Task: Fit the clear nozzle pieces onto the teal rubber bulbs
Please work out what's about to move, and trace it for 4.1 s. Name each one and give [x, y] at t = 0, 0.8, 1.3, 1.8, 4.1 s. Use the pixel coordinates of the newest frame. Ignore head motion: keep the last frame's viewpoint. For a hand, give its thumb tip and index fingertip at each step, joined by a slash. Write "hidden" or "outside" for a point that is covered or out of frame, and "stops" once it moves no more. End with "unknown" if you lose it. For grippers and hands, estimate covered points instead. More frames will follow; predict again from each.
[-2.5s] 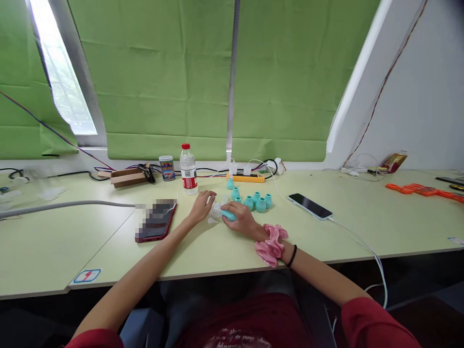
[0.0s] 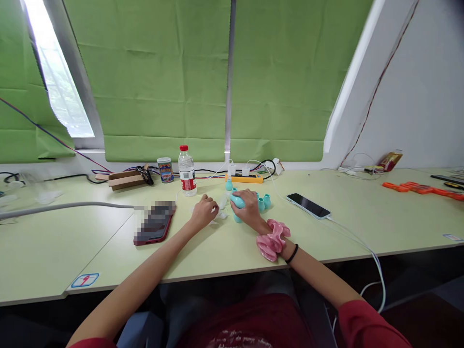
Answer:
teal rubber bulb: [237, 201] [226, 219] [234, 208] [244, 191] hidden
left hand: [220, 206]/[218, 211] [221, 199]/[215, 217] [217, 196]/[215, 211] [220, 211]/[220, 202] unknown
right hand: [234, 201]/[233, 197] [219, 220]/[221, 217] [228, 211]/[228, 205] [238, 189]/[240, 187] [214, 229]/[205, 226]

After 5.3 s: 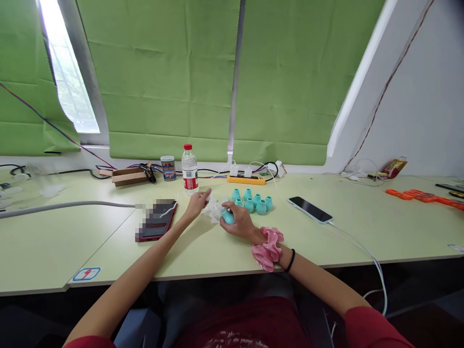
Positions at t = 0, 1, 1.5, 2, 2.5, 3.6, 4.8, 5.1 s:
teal rubber bulb: [228, 217] [233, 206] [233, 207] [235, 204] [245, 197] [234, 206] hidden hidden
left hand: [213, 195]/[212, 204] [223, 202]/[226, 202] [222, 202]/[224, 203] [223, 201]/[223, 203] [213, 199]/[214, 202] [210, 191]/[209, 203] [222, 207]/[223, 199] [243, 217]/[238, 193]
right hand: [223, 218]/[221, 206] [229, 206]/[229, 201] [229, 208]/[228, 204] [230, 205]/[230, 200] [238, 197]/[241, 192] [229, 209]/[229, 202] [262, 186]/[262, 185] [262, 190]/[264, 179]

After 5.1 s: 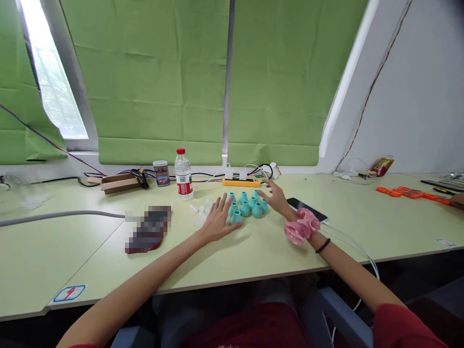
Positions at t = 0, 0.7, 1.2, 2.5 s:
left hand: [239, 222]/[233, 197] [238, 207]/[242, 201] [245, 203]/[244, 198] [221, 195]/[221, 187]
right hand: [258, 193]/[259, 182] [255, 209]/[257, 201] [263, 202]/[266, 199] [261, 201]/[267, 190]

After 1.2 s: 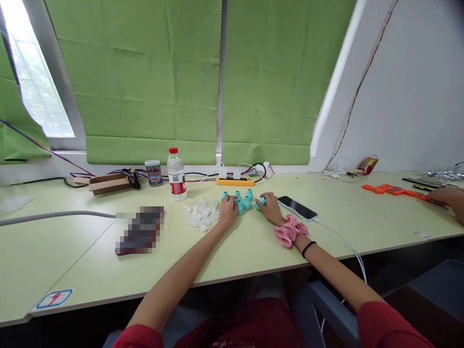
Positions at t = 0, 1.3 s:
left hand: [239, 202]/[238, 197] [214, 194]/[215, 186]

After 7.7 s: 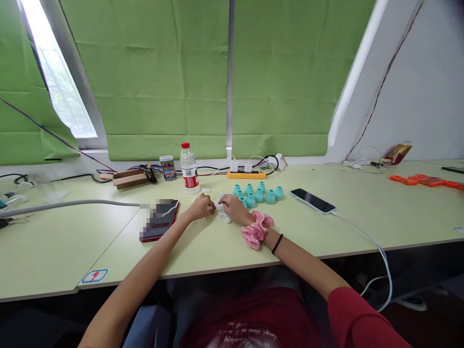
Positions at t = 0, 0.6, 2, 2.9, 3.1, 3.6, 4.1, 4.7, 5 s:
left hand: [212, 211]/[216, 211] [213, 203]/[217, 200] [219, 201]/[219, 199] [222, 202]/[223, 193] [221, 202]/[223, 193] [219, 201]/[220, 196] [219, 203]/[220, 198] [217, 199]/[219, 196] [216, 199]/[216, 196]
right hand: [226, 203]/[217, 205] [220, 214]/[216, 211] [222, 196]/[225, 195] [225, 192]/[226, 194] [225, 192]/[226, 193] [221, 196]/[222, 194] [220, 197]/[221, 194] [219, 199]/[218, 196] [228, 193]/[226, 187]

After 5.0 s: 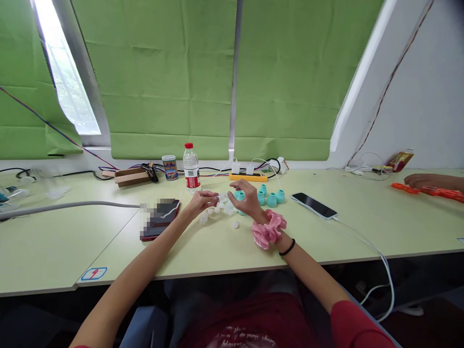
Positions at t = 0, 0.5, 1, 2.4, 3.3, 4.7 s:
clear nozzle piece: [220, 198] [220, 196] [222, 198] [229, 205] [230, 202] [227, 209]
left hand: [218, 200]/[218, 197] [217, 192]/[220, 193] [220, 200]/[221, 198] [229, 210]/[230, 205] [219, 211]/[225, 205] [224, 214]/[226, 209]
right hand: [230, 194]/[229, 188] [239, 208]/[244, 202] [234, 197]/[236, 194] [233, 212]/[232, 210] [229, 201]/[234, 206] [232, 214]/[233, 212]

